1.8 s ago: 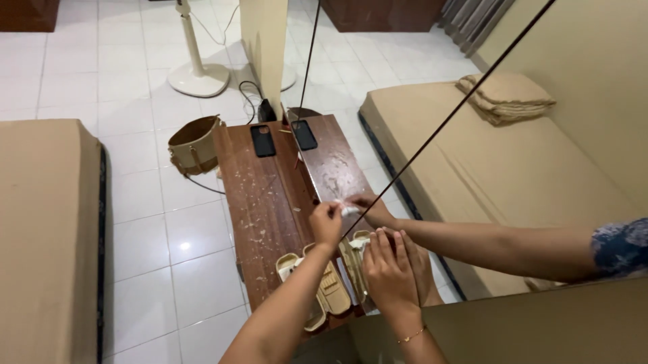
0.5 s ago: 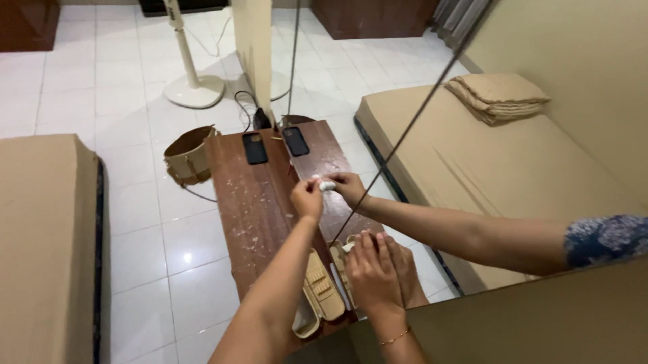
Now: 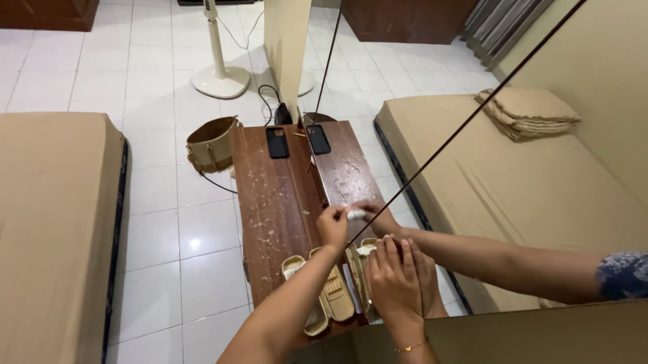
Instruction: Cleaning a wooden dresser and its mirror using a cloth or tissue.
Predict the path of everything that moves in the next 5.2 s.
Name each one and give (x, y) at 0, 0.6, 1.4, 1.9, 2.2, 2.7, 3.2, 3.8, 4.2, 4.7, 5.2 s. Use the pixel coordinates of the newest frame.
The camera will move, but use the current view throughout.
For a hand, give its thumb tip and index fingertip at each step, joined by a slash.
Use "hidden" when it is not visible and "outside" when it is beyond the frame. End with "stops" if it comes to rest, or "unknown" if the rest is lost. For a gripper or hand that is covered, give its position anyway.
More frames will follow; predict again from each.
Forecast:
crumpled white tissue: (347, 212) (361, 221) (367, 221) (402, 123) (362, 173) (370, 163) (380, 120) (361, 113) (368, 161) (349, 137) (357, 223)
left hand: (346, 209)/(344, 208) (361, 216)/(359, 216) (368, 220)/(367, 219) (404, 137)/(405, 134) (365, 173)/(364, 172) (376, 162)/(378, 159) (385, 124)/(388, 120) (360, 109)/(362, 107) (369, 163)/(369, 159) (350, 138)/(347, 136) (359, 221)/(356, 219)

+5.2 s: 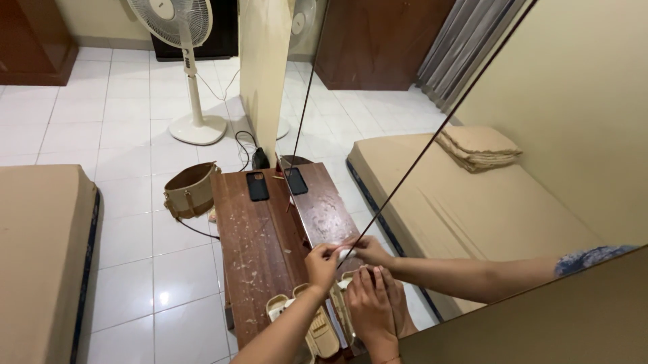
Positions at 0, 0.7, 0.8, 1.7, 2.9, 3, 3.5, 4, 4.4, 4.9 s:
crumpled white tissue: (338, 250) (325, 267) (327, 267) (352, 276) (345, 267) (346, 273) (350, 293) (358, 311) (357, 300) (434, 330)
left hand: (340, 248)/(337, 246) (326, 266)/(322, 264) (328, 264)/(325, 262) (354, 280)/(352, 279) (345, 268)/(343, 267) (348, 278)/(346, 277) (350, 289)/(348, 288) (357, 309)/(356, 307) (357, 298)/(357, 295) (436, 341)/(441, 332)
right hand: (349, 293)/(355, 279) (347, 289)/(353, 280) (348, 289)/(354, 281) (385, 327)/(388, 312) (379, 339)/(377, 326) (383, 342)/(382, 326) (387, 345)/(389, 327) (383, 345)/(387, 324) (380, 347)/(385, 327) outside/(442, 352)

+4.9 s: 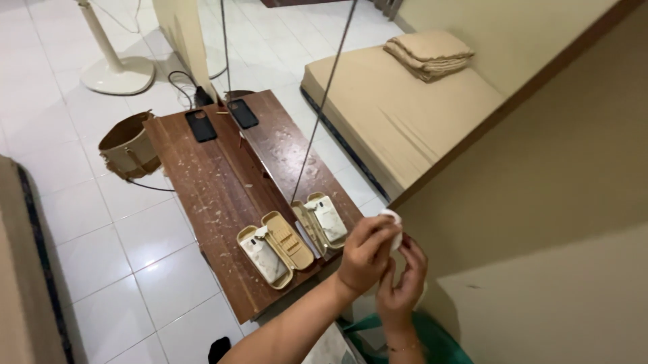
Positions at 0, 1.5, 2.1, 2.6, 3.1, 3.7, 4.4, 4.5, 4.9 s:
crumpled white tissue: (392, 226) (349, 233) (342, 235) (340, 238) (343, 229) (322, 227) (331, 216) (327, 222) (311, 195)
left hand: (394, 234)/(398, 226) (311, 232)/(307, 218) (299, 236)/(297, 225) (298, 239)/(297, 229) (308, 245)/(306, 235) (281, 255)/(279, 246) (281, 255)/(280, 245) (274, 255)/(274, 246) (262, 269)/(263, 257)
right hand: (394, 259)/(401, 243) (342, 246)/(343, 238) (335, 246)/(336, 241) (332, 249)/(334, 244) (336, 242)/(336, 235) (315, 239)/(317, 232) (322, 227)/(324, 220) (320, 233)/(322, 228) (302, 209)/(304, 204)

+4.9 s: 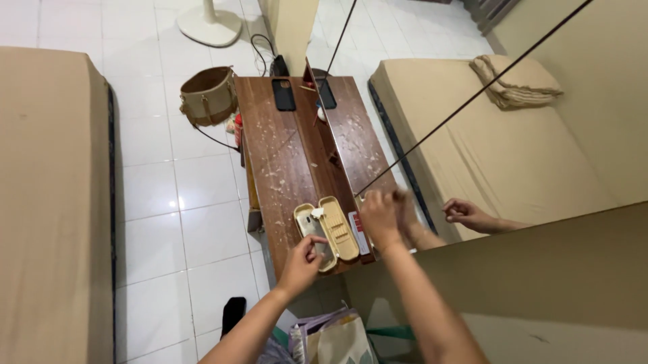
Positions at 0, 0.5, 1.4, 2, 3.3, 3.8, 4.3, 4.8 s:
crumpled white tissue: (381, 197) (401, 169) (411, 208) (404, 117) (392, 125) (386, 116) (368, 127) (378, 103)
left hand: (321, 253)/(324, 242) (327, 249)/(328, 236) (335, 249)/(335, 238) (314, 245)/(313, 234) (310, 237)/(310, 225) (314, 236)/(315, 226) (315, 229)/(314, 220) (306, 227)/(304, 217)
right hand: (368, 208)/(370, 204) (407, 177)/(413, 166) (397, 210)/(399, 206) (390, 122)/(396, 118) (375, 131)/(379, 130) (375, 122)/(376, 122) (359, 146)/(363, 132) (366, 117)/(367, 96)

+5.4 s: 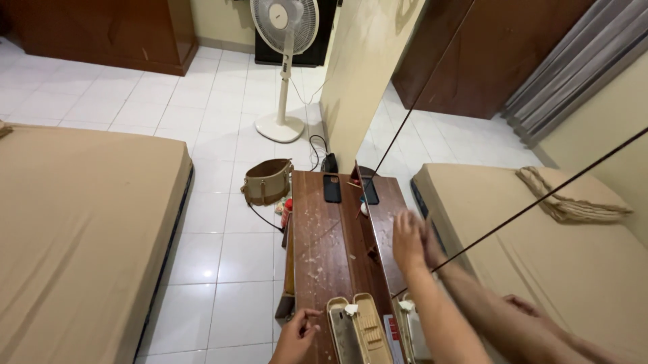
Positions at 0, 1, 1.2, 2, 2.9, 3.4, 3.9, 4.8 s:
crumpled white tissue: (413, 222) (413, 285) (393, 317) outside outside (377, 351) (370, 321) outside
white smartphone: (345, 335) (345, 335) (345, 335) (348, 320) (321, 326) (318, 324) (314, 320) (313, 312)
mirrored cabinet door: (572, 278) (572, 278) (572, 278) (572, 278) (572, 278) (572, 278) (572, 278) outside
left hand: (318, 327)/(319, 314) (333, 353)/(332, 341) outside/(341, 359) (347, 343)/(334, 328) (322, 347)/(316, 345) (317, 347)/(311, 342) (322, 348)/(311, 330) (479, 363)/(463, 313)
right hand: (397, 237)/(399, 217) (398, 293)/(400, 292) (392, 334)/(388, 327) outside outside (379, 351)/(374, 340) (371, 332)/(366, 320) outside

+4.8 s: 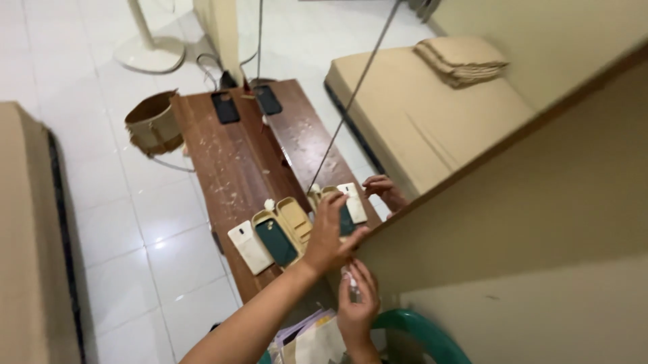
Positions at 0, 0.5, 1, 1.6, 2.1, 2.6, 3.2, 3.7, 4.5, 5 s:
crumpled white tissue: (350, 282) (410, 292) (412, 287) (346, 223) hidden hidden hidden (351, 213) (406, 255) (336, 266)
mirrored cabinet door: (461, 96) (462, 91) (445, 82) (336, 46) (354, 49) (361, 42) (369, 39) (376, 67) (412, 89) (439, 116)
left hand: (363, 226)/(343, 192) (408, 227)/(395, 193) (398, 228)/(388, 194) (286, 198)/(285, 174) (283, 199)/(283, 173) (278, 197)/(280, 172) (279, 199)/(281, 175) (296, 214)/(297, 186) (363, 246)/(369, 217) (301, 259)/(297, 246)
right hand: (345, 275)/(349, 261) (407, 291)/(414, 274) (409, 285)/(415, 268) (344, 221)/(349, 202) (341, 169)/(338, 153) (340, 161)/(340, 147) (340, 166)/(340, 155) (346, 217)/(352, 199) (397, 255)/(420, 245) (337, 269)/(338, 255)

